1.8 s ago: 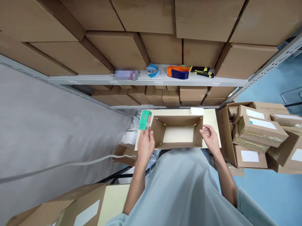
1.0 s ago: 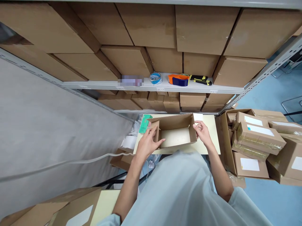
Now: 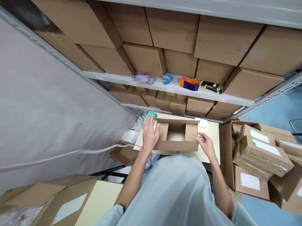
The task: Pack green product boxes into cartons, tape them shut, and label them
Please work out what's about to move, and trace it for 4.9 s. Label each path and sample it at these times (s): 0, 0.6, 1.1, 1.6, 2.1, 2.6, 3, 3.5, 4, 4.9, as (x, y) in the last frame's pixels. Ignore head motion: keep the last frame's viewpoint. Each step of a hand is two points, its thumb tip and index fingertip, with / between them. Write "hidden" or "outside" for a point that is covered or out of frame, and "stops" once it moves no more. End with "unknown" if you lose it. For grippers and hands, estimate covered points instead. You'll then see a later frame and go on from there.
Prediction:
orange and blue tape dispenser: (190, 84) (190, 84) (190, 84) (190, 84) (190, 84) (190, 84) (190, 84) (187, 84) (186, 119) (187, 138)
left hand: (159, 124)/(156, 116) (163, 132)/(163, 127) (162, 127)/(159, 120) (166, 129)/(159, 120) (166, 129)/(160, 120) (166, 128)/(157, 118) (183, 101)/(173, 88) (180, 90)/(174, 82) (163, 122)/(162, 114) (166, 140)/(166, 137)
right hand: (195, 138)/(196, 135) (196, 135)/(196, 134) (194, 133)/(194, 133) (194, 133)/(195, 126) (194, 133)/(195, 126) (193, 133)/(194, 127) (189, 102)/(192, 96) (186, 88)/(190, 84) (185, 125)/(187, 122) (186, 144)/(186, 140)

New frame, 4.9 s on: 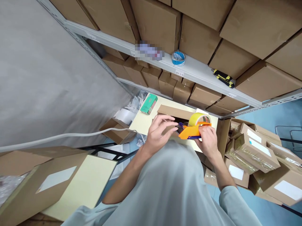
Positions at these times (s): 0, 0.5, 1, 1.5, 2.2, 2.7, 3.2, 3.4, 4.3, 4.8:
orange and blue tape dispenser: (194, 129) (186, 144) (192, 124) (189, 116) (180, 115) (178, 116) (179, 118) (182, 118) (215, 129) (217, 131)
left hand: (176, 127)/(176, 124) (166, 138)/(166, 141) (148, 119)/(148, 121) (154, 112)/(153, 116) (148, 112)/(147, 117) (155, 116)/(155, 119) (174, 134)/(167, 112) (175, 134)/(167, 112) (177, 132)/(168, 111) (179, 132)/(171, 110)
right hand: (194, 134)/(194, 130) (186, 151)/(188, 149) (192, 131)/(197, 128) (187, 121)/(194, 122) (178, 118)/(187, 120) (175, 119)/(186, 120) (176, 121)/(187, 121) (179, 122)/(190, 122) (214, 134)/(219, 134) (217, 135)/(220, 135)

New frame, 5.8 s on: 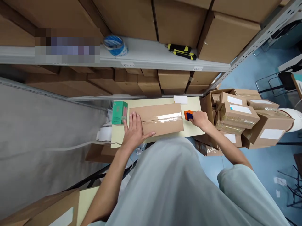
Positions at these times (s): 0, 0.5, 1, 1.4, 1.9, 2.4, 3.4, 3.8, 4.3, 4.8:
brown cardboard carton: (156, 120) (156, 120) (156, 120) (156, 120) (156, 120) (158, 120) (152, 109) (158, 108) (163, 116) (162, 125)
orange and blue tape dispenser: (190, 116) (172, 75) (146, 50) (151, 50) stops
left hand: (156, 130)/(138, 113) (171, 96)/(148, 70) (160, 89)/(135, 68) (154, 121)/(147, 108) (155, 116)/(134, 110) (134, 116)/(126, 112) (104, 121)/(111, 113) (138, 129)/(133, 122) (142, 134)/(142, 131) (138, 127)/(137, 127)
right hand: (191, 119)/(194, 117) (171, 82)/(178, 78) (146, 54)/(153, 51) (163, 97)/(164, 87) (169, 116)/(181, 105) (178, 113)/(183, 105) (189, 110)/(183, 108) (180, 122)/(179, 117) (183, 125)/(183, 126) (181, 121)/(183, 122)

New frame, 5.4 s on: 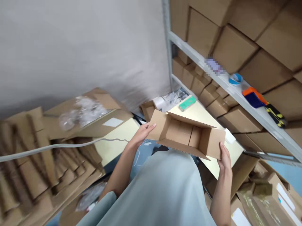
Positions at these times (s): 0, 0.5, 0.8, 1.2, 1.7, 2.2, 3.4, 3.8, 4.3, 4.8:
brown cardboard carton: (186, 134) (100, 146) (83, 146) (74, 139) (88, 136) (78, 139) (70, 145) (61, 150) (66, 147) (68, 146)
small bubble wrap piece: hidden hidden hidden hidden hidden (70, 102) hidden (97, 137) stops
clear bubble wrap piece: hidden hidden hidden hidden hidden hidden (20, 139) outside (39, 155) (22, 158)
left hand: (157, 124)/(158, 126) (69, 160)/(81, 159) (63, 167)/(69, 162) (54, 151)/(37, 145) (67, 137)/(73, 135) (62, 139)/(71, 135) (57, 146)/(68, 136) (50, 149)/(61, 139) (59, 145)/(69, 135) (61, 146)/(70, 135)
right hand: (220, 142)/(215, 143) (136, 127)/(142, 129) (114, 125)/(123, 127) (105, 119)/(113, 118) (71, 108)/(76, 102) (66, 105)/(68, 99) (52, 126)/(52, 122) (26, 126)/(31, 118) (89, 139)/(92, 133) (83, 122)/(82, 112)

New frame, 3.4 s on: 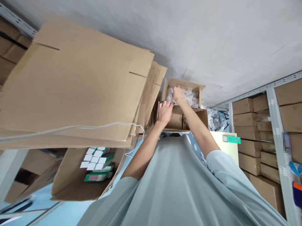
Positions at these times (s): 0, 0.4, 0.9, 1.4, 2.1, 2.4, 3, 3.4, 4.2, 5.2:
brown cardboard carton: (183, 119) (179, 119) (182, 119) (183, 120) (183, 119) (184, 120) (182, 124) (214, 137) (253, 177) (255, 178)
clear bubble wrap piece: (172, 95) (186, 103) (182, 120) (181, 117) (181, 117) (181, 117) (181, 117) (181, 117) (181, 117) (240, 159)
clear bubble wrap piece: hidden hidden hidden (189, 100) (195, 109) (189, 121) (172, 132) (172, 132) (172, 132) hidden
left hand: (169, 108)/(174, 105) (166, 108)/(171, 104) (170, 109)/(175, 106) (170, 110)/(175, 106) (171, 110)/(176, 105) (173, 110)/(176, 101) (160, 127)/(157, 115) (192, 130)/(191, 119) (242, 156)/(244, 152) (228, 144)/(228, 135)
right hand: (174, 92)/(173, 89) (195, 101)/(194, 95) (188, 121)/(189, 118) (186, 104)/(189, 96) (200, 107)/(200, 104) (192, 119)/(194, 116) (205, 132)/(205, 138) (230, 152)/(228, 158) (253, 200)/(247, 200) (264, 157)/(261, 155)

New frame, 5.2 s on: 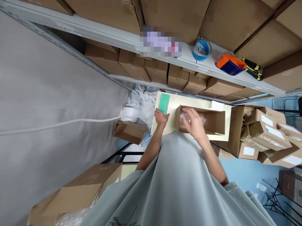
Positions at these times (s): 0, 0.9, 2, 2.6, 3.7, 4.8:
brown cardboard carton: (201, 121) (201, 121) (201, 121) (201, 121) (201, 121) (199, 135)
green product box: (163, 104) (190, 115) (214, 120) (215, 117) (200, 117) (194, 132)
clear bubble wrap piece: (185, 117) hidden (205, 118) hidden hidden hidden
left hand: (169, 114)/(157, 108) (179, 126)/(183, 122) (213, 133)/(206, 126) (211, 131)/(200, 117) (188, 122)/(192, 109) (171, 141)/(164, 132)
right hand: (181, 116)/(180, 111) (210, 115)/(205, 97) (230, 113)/(216, 104) (231, 113)/(228, 104) (215, 120)/(213, 116) (224, 133)/(224, 133)

